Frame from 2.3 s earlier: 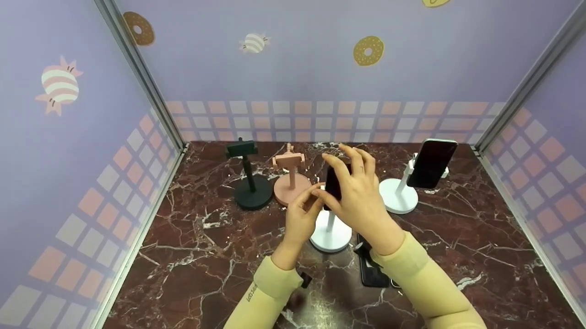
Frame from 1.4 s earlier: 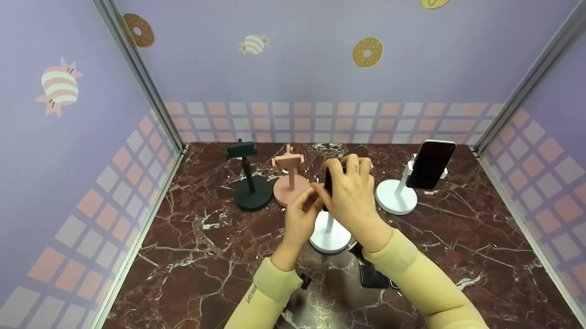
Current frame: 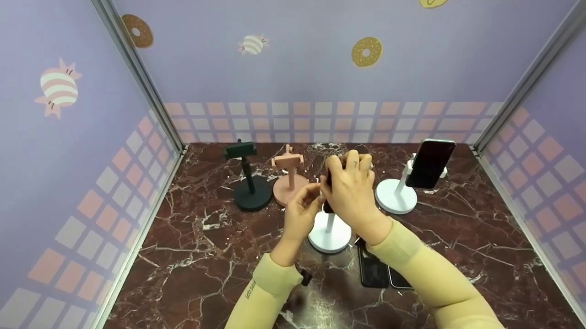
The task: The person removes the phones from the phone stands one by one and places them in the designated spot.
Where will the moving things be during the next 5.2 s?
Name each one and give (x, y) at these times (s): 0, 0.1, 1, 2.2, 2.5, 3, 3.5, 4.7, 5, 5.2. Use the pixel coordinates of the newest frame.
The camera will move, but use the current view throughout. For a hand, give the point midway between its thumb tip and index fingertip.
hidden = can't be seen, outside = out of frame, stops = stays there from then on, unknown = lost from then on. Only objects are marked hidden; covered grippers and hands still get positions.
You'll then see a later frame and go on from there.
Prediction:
black smartphone: (342, 186) (342, 186) (343, 187) (343, 188) (342, 188) (342, 189) (341, 189) (350, 190) (353, 192) (355, 192)
right hand: (325, 167) (325, 168) (325, 170) (327, 171) (324, 172) (324, 172) (324, 171) (333, 172) stops

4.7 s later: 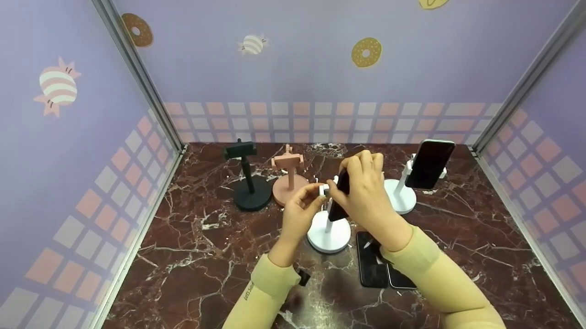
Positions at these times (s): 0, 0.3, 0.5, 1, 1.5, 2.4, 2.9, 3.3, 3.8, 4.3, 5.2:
black smartphone: (350, 190) (353, 192) (355, 192) (359, 195) (365, 198) (377, 207) (385, 214) (391, 221) (403, 231) (417, 239) (433, 252)
left hand: (321, 188) (321, 188) (321, 188) (320, 188) (320, 188) (319, 190) (319, 193) (322, 196) (325, 196) (331, 201) (333, 201)
right hand: (334, 172) (335, 174) (337, 173) (342, 175) (349, 179) (361, 186) (369, 193) (376, 200) (387, 209) (400, 214) (414, 228)

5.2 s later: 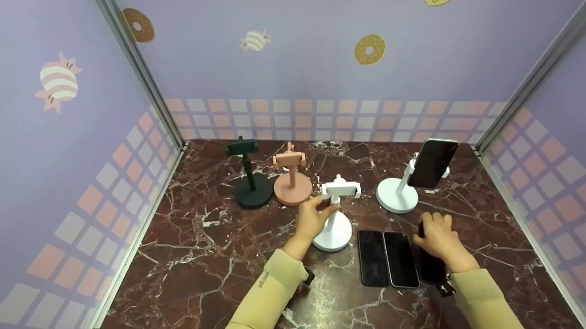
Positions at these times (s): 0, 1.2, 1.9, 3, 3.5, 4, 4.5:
tall white phone stand: (333, 217) (335, 186) (335, 176) stops
left hand: (334, 200) (337, 167) (336, 157) stops
right hand: (415, 227) (408, 231) (407, 230) stops

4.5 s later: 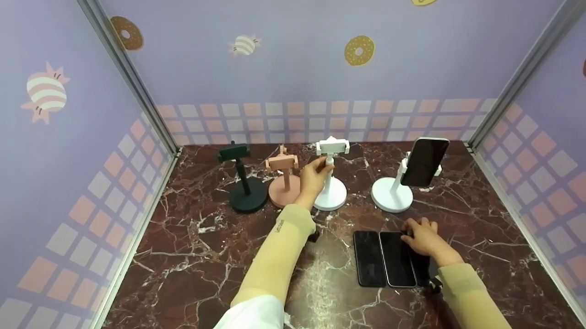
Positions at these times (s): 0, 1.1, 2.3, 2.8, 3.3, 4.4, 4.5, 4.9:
short white phone stand: (396, 183) (396, 183) (396, 183) (398, 183) (398, 184) (391, 194) (388, 194) (376, 197)
smartphone with pale green edge: (424, 162) (424, 162) (424, 162) (425, 162) (424, 162) (413, 161) (410, 161) (399, 164)
left hand: (328, 158) (325, 163) (381, 158) (399, 160) (402, 160) (390, 161) (388, 161) (375, 165)
right hand: (399, 230) (402, 227) (442, 167) (436, 164) (435, 162) (422, 163) (420, 164) (409, 167)

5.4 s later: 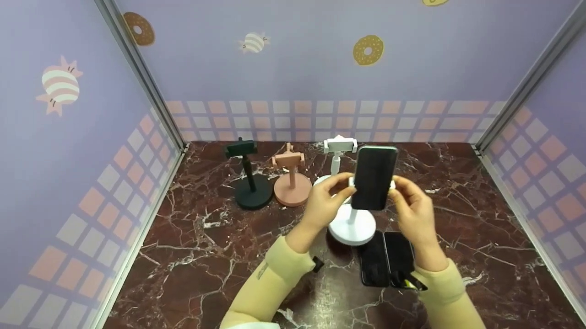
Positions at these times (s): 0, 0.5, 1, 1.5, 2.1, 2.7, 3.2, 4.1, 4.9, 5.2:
short white phone stand: (354, 211) (336, 220) (334, 223) stops
smartphone with pale green edge: (374, 178) (350, 192) (344, 201) (346, 206) stops
left hand: (352, 179) (329, 193) (323, 202) (326, 207) stops
right hand: (387, 181) (361, 192) (356, 200) (358, 206) (359, 208) (357, 192) (335, 189) (316, 191) (321, 190) (323, 190)

